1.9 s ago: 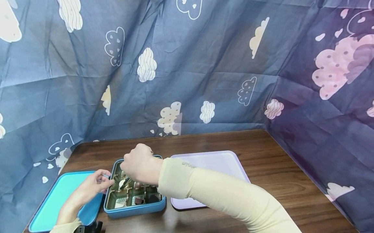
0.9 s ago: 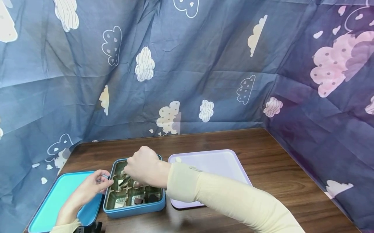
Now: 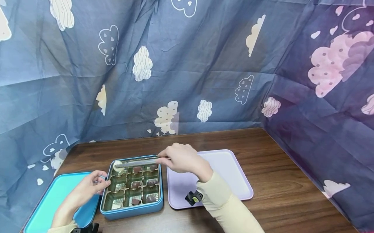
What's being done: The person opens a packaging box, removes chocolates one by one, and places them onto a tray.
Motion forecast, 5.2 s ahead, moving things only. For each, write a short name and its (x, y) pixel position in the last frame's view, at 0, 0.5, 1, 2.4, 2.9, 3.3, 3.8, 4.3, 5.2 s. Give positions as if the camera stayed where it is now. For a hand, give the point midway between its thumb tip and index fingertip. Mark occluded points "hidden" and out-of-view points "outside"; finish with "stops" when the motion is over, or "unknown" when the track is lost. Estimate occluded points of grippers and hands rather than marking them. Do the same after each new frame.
metal tongs: (145, 162) (177, 154) (200, 169) (204, 174) (206, 167) (198, 160) (172, 166) (149, 180) (127, 187)
oval white chocolate: (118, 166) (152, 149) (176, 167) (179, 176) stops
right hand: (162, 162) (197, 159) (221, 174) (220, 176) (221, 171) (214, 165) (193, 170) (170, 180) (144, 181)

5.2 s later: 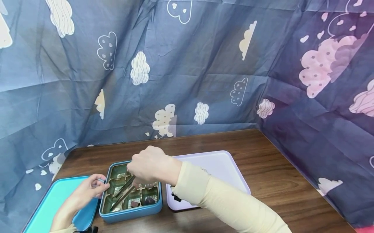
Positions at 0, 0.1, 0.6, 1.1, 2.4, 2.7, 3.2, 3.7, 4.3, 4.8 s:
metal tongs: (126, 188) (126, 189) (121, 196) (123, 191) (189, 165) (197, 174) (200, 184) (202, 187) (201, 175) (196, 169)
square white chocolate: (116, 208) (116, 208) (116, 208) (115, 206) (164, 169) (174, 179) (178, 191) (179, 196) (177, 198) (177, 198)
right hand: (143, 182) (143, 182) (135, 189) (140, 186) (205, 167) (215, 175) (217, 183) (218, 186) (216, 177) (212, 170)

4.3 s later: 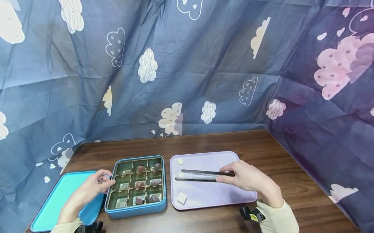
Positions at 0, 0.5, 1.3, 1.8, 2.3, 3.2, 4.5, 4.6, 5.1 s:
metal tongs: (207, 176) (202, 169) (185, 168) (165, 161) (151, 162) (143, 167) (168, 156) (178, 156) (216, 159)
rounded brown chocolate: (141, 170) (141, 170) (141, 170) (141, 170) (141, 170) (143, 170) (144, 157) (155, 155) (193, 155)
right hand: (223, 178) (218, 172) (204, 174) (184, 163) (165, 161) (151, 157) (185, 156) (194, 157) (232, 163)

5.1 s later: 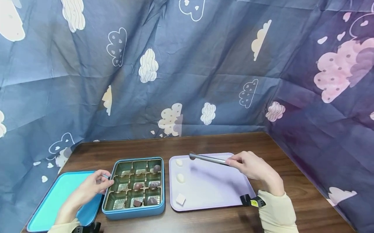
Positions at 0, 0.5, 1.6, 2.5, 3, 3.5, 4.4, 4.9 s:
metal tongs: (216, 161) (219, 162) (221, 162) (216, 158) (198, 163) (171, 166) (150, 176) (141, 181)
rounded brown chocolate: (192, 156) (197, 158) (200, 162) stops
right hand: (232, 165) (234, 165) (235, 165) (231, 160) (213, 165) (191, 167) (167, 171) (156, 171)

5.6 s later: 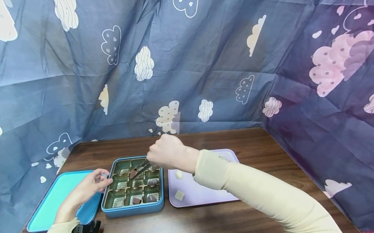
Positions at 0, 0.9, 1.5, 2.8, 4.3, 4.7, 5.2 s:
metal tongs: (144, 166) (194, 160) (217, 169) (221, 171) (222, 169) (213, 170) (201, 168)
square brown chocolate: (134, 174) (176, 167) (196, 170) (200, 170) stops
right hand: (165, 159) (212, 157) (237, 167) (239, 175) (239, 170) (232, 169) (221, 167)

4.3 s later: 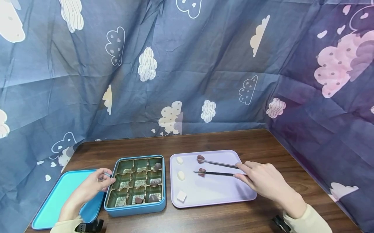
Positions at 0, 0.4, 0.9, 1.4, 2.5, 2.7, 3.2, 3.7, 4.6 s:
metal tongs: (224, 170) (215, 171) (203, 169) (189, 169) (150, 182) (148, 185) (141, 192) (142, 190) (156, 176)
square brown chocolate: (139, 200) (139, 200) (139, 200) (139, 200) (139, 200) (139, 200) (139, 200) (140, 198) (138, 189)
right hand: (241, 172) (234, 170) (224, 168) (209, 167) (169, 175) (166, 175) (154, 179) (156, 175) (174, 168)

